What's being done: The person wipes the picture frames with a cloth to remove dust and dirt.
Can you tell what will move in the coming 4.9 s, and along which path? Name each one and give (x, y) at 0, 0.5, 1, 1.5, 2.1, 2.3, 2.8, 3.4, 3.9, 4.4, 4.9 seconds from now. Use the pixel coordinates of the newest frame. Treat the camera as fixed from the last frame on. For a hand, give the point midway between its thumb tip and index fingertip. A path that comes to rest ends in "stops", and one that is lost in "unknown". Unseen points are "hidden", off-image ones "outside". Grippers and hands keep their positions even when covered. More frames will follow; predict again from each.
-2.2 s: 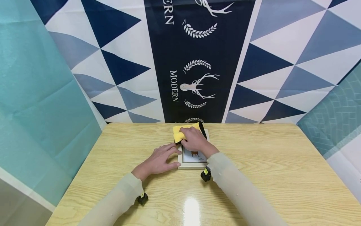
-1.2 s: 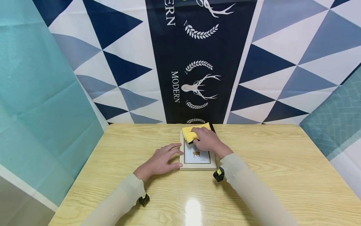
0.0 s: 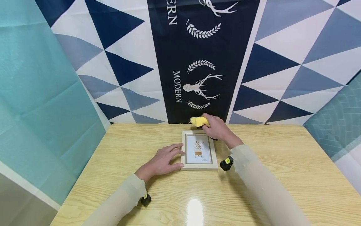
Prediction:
yellow cloth with black trim: (204, 124) (204, 124) (204, 129) (205, 129) (203, 128) (201, 128) (197, 128) (198, 128) (205, 128) (212, 129) (212, 128)
right hand: (208, 123) (207, 124) (203, 128) (203, 129) (200, 128) (198, 129) (193, 131) (195, 131) (203, 130) (212, 128) (209, 128)

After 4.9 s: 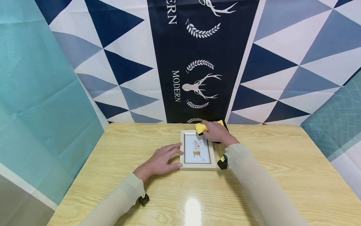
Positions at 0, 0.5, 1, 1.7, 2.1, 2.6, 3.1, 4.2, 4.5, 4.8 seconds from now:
yellow cloth with black trim: (210, 128) (201, 128) (196, 129) (196, 129) (201, 128) (211, 128) (213, 128) (213, 129) (213, 133) (211, 140)
right hand: (208, 127) (198, 128) (192, 132) (193, 132) (198, 131) (210, 129) (213, 129) (216, 128) (216, 132) (214, 138)

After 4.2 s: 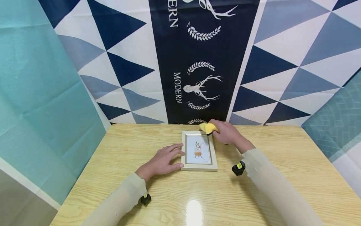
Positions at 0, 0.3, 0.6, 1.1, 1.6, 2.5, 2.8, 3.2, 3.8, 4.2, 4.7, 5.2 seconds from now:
yellow cloth with black trim: (214, 130) (214, 133) (212, 140) (210, 150) (207, 164) (206, 186) (207, 188) stops
right hand: (217, 129) (217, 133) (215, 139) (214, 149) (211, 163) (202, 192) (202, 195) (200, 197) (202, 187) (211, 177) (216, 164) (219, 156)

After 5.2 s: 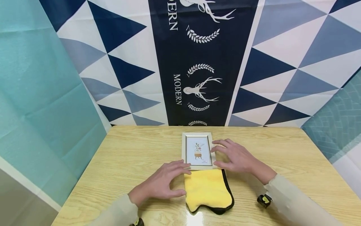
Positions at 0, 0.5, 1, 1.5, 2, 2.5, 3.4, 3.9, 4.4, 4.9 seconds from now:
yellow cloth with black trim: (208, 190) (208, 190) (208, 190) (208, 190) (210, 189) (210, 189) (214, 176) (212, 170) (211, 171) (206, 172)
left hand: (194, 184) (205, 194) (213, 199) (217, 201) (216, 196) (216, 193) (218, 179) (217, 175) (217, 176) (211, 176)
right hand: (219, 157) (219, 149) (218, 147) stops

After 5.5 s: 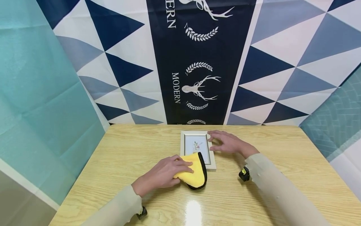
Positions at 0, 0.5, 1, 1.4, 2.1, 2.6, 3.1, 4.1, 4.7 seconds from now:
yellow cloth with black trim: (189, 170) (189, 170) (195, 170) (204, 171) (212, 171) (207, 172) (192, 171) (191, 169) (207, 171)
left hand: (193, 174) (193, 175) (200, 174) (210, 175) (218, 177) (212, 177) (195, 177) (196, 174) (212, 176)

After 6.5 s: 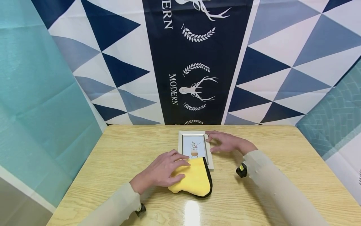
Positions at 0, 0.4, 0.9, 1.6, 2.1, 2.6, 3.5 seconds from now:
yellow cloth with black trim: (191, 176) (191, 176) (190, 176) (197, 176) (208, 177) (211, 177) (194, 178)
left hand: (193, 171) (194, 171) (195, 170) (202, 170) (212, 172) (215, 172) (197, 173)

